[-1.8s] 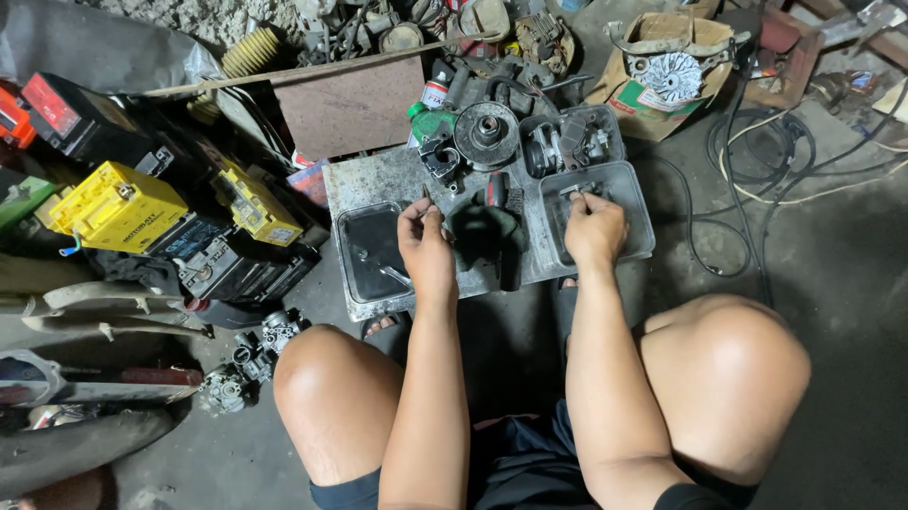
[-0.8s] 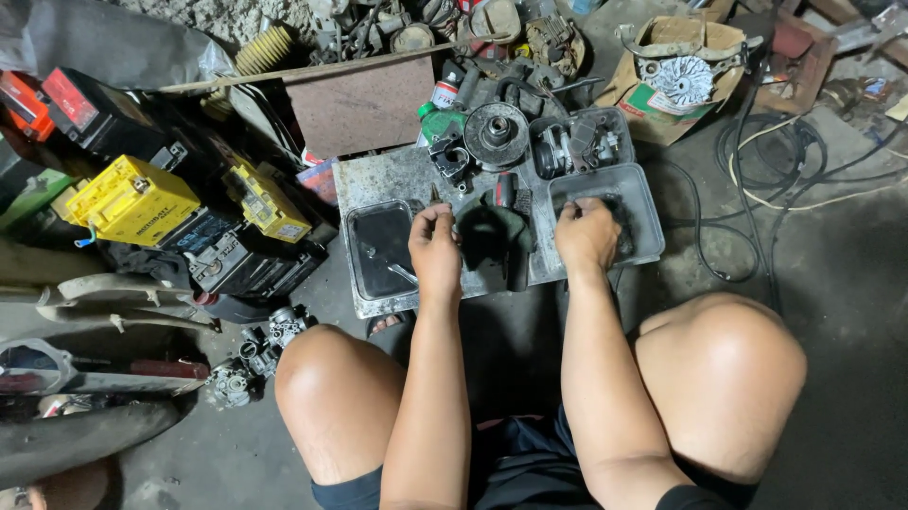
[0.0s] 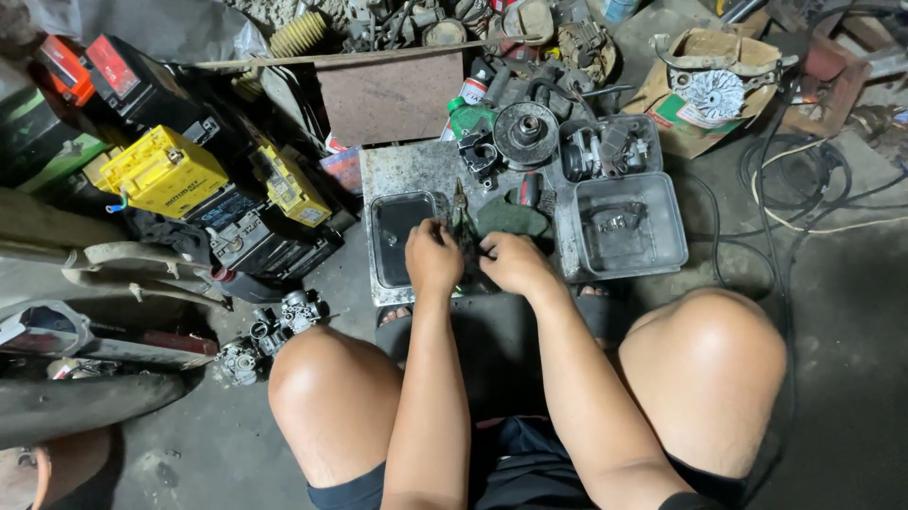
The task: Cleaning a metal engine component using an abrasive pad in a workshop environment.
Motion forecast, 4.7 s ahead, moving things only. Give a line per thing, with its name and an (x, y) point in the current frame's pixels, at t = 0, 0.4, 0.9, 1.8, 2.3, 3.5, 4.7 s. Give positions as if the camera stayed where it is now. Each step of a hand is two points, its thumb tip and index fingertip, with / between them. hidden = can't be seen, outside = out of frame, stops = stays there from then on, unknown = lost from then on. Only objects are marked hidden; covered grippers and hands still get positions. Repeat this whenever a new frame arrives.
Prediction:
dark green cleaning pad: (511, 218) (511, 218) (511, 218) (501, 221) (502, 227) (502, 227) (488, 230)
slim metal pin: (392, 238) hidden hidden hidden hidden hidden (466, 223)
green-handled toothbrush: (410, 281) (401, 289) (390, 299) (388, 299) (386, 299) hidden (398, 290)
left hand: (444, 232)/(445, 229) (443, 256)/(426, 242) (415, 262)/(425, 253) (411, 257)/(420, 250) (409, 258)/(419, 258) (414, 262)/(418, 266) (472, 232)/(468, 214)
right hand: (482, 260)/(484, 248) (481, 254)/(484, 248) (485, 244)/(486, 237) (499, 238)/(499, 233) (516, 235)/(535, 210) (517, 236)/(534, 211) (492, 214)/(486, 202)

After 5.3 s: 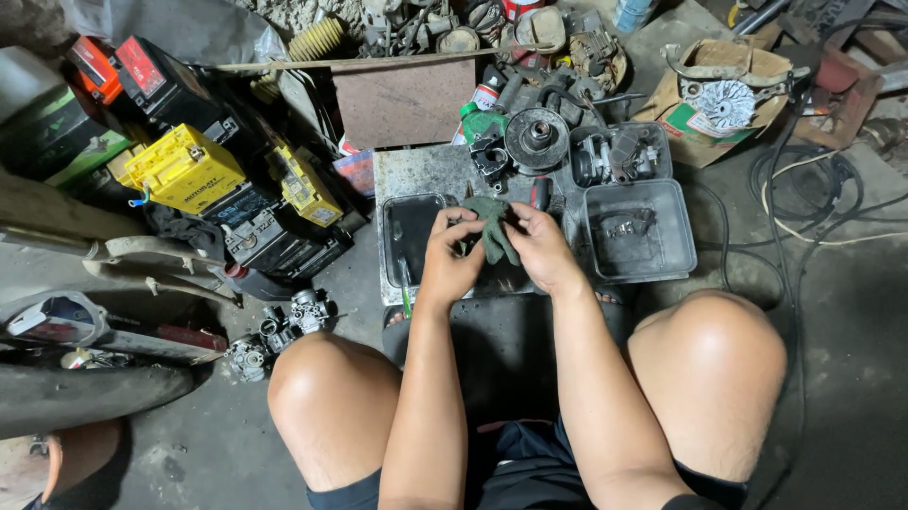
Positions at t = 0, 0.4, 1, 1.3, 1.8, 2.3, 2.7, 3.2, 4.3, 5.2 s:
left hand: (485, 234)/(487, 221) (480, 238)/(473, 201) (495, 233)/(490, 201) (498, 236)/(493, 214) (493, 226)/(485, 209) (518, 235)/(503, 218) (503, 227)/(482, 203) (479, 214)/(486, 218) (498, 220)/(493, 217) (491, 211)/(490, 201)
right hand: (497, 229)/(493, 204) (497, 225)/(490, 206) (506, 221)/(498, 196) (510, 202)/(505, 211) (507, 216)/(502, 193) (513, 205)/(505, 203) (512, 213)/(512, 194) (496, 220)/(501, 202) (512, 214)/(516, 196) (521, 211)/(520, 200)

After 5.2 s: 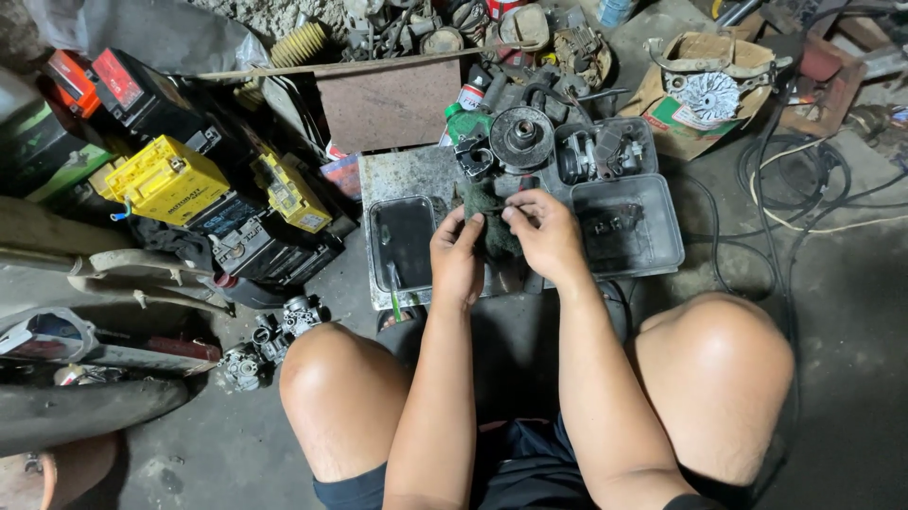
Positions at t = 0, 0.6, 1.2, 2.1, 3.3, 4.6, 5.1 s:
dark green cleaning pad: (490, 221) (500, 221) (499, 220) (495, 226) (506, 236) (494, 225) (496, 230)
left hand: (477, 215)/(476, 205) (507, 226)/(497, 208) (504, 225)/(498, 231) (507, 227)/(499, 207) (508, 226)/(501, 235) (481, 214)/(481, 197) (499, 223)/(496, 214)

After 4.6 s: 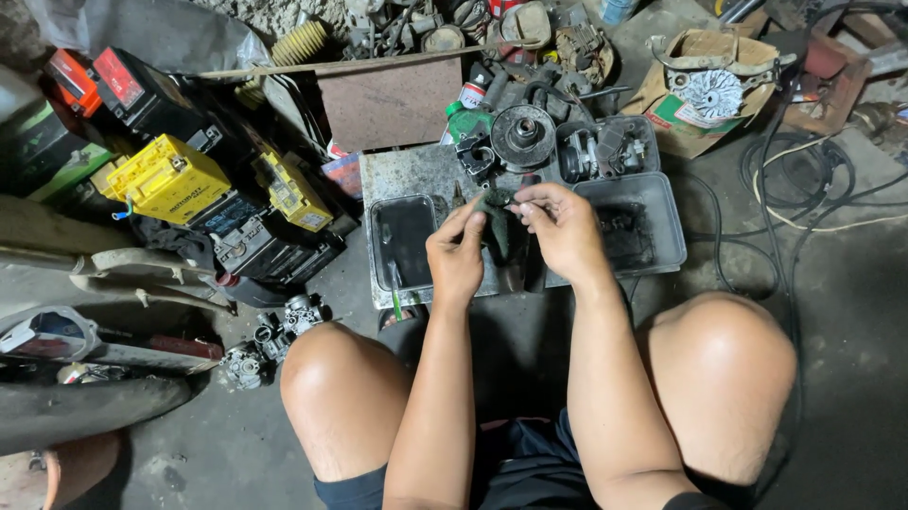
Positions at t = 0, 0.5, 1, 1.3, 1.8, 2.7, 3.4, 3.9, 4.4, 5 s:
left hand: (482, 213)/(482, 196) (500, 222)/(497, 213) (499, 224)/(498, 222) (503, 226)/(501, 223) (500, 219)/(501, 221) (496, 219)/(498, 216) (493, 218)/(494, 218) (504, 224)/(507, 226) (491, 217)/(495, 218) (516, 229)/(506, 220)
right hand: (524, 207)/(516, 195) (515, 218)/(518, 212) (513, 221)/(511, 223) (516, 213)/(516, 233) (513, 213)/(514, 223) (520, 211)/(522, 242) (506, 222)/(507, 233) (529, 199)/(534, 252) (504, 225)/(505, 234) (524, 205)/(525, 248)

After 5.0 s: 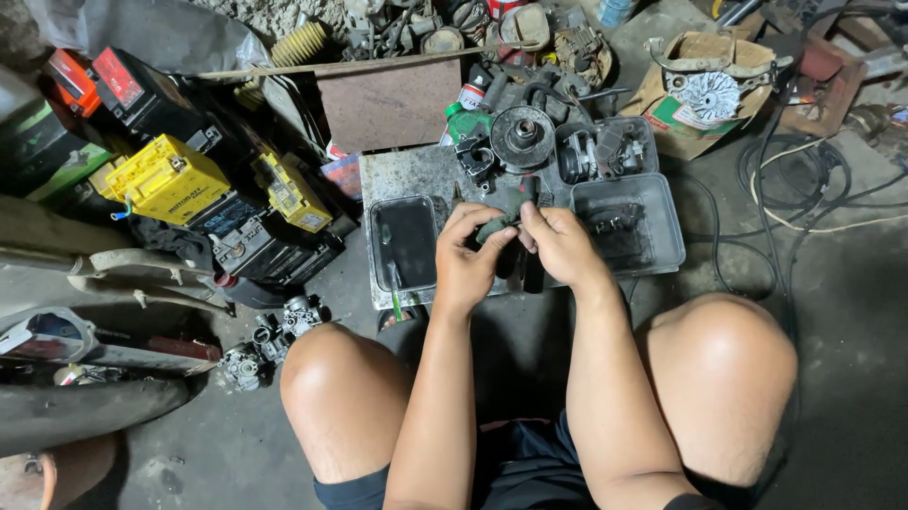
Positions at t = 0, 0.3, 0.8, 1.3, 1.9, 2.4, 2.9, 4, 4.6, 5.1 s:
dark green cleaning pad: (499, 217) (487, 221) (483, 218) (494, 217) (492, 229) (502, 238) (503, 222) (502, 221) (495, 217) (515, 234)
slim metal pin: (516, 222) (515, 216) (512, 205) hidden hidden hidden hidden hidden (513, 197) (539, 186)
left hand: (516, 229)/(507, 220) (507, 218)/(501, 220) (487, 217)/(480, 204) (502, 225)/(504, 217) (500, 220)/(497, 213) (498, 225)/(506, 214) (496, 220)/(500, 211) (487, 218)/(493, 211) (488, 213)/(488, 213) (506, 227)/(498, 234)
right hand: (524, 205)/(525, 248) (514, 211)/(511, 237) (523, 206)/(508, 214) (508, 228)/(505, 244) (511, 228)/(507, 234) (514, 229)/(513, 243) (513, 233)/(510, 228) (508, 229)/(501, 226) (520, 207)/(520, 196) (549, 195)/(534, 201)

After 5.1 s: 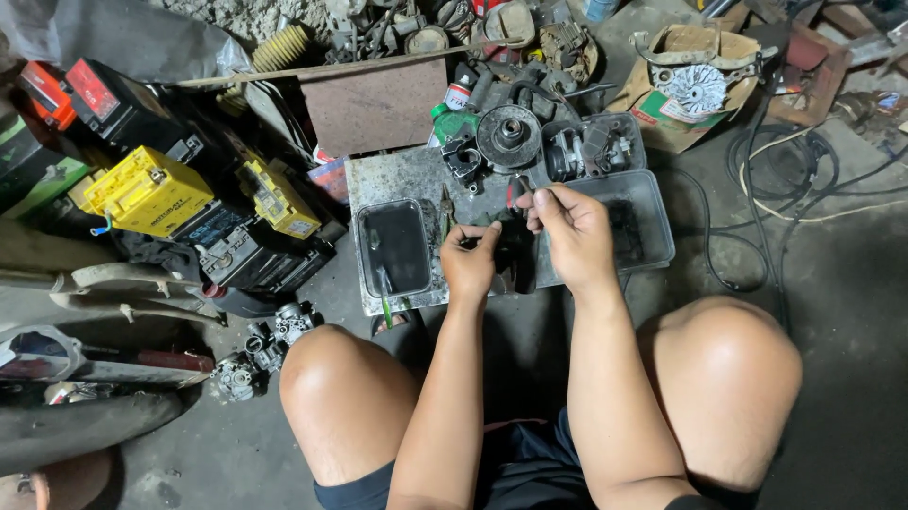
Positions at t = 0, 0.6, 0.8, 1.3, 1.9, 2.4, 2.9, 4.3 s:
slim metal pin: (526, 186) (530, 182) (546, 176) (548, 177) (547, 177) (538, 180) (517, 186) hidden
small metal fitting: hidden hidden hidden hidden hidden hidden (505, 212) (451, 201)
left hand: (495, 226)/(488, 234) (470, 220)/(470, 213) (515, 242)/(507, 210) (489, 250)/(492, 244) (494, 248)/(475, 240) (503, 238)/(470, 218) (500, 215)/(494, 229) (446, 205)/(444, 203)
right hand: (536, 194)/(521, 200) (547, 190)/(527, 205) (561, 181)/(541, 196) (564, 181)/(543, 196) (560, 185)/(539, 198) (554, 186)/(534, 201) (523, 200)/(519, 197) (520, 238)/(531, 233)

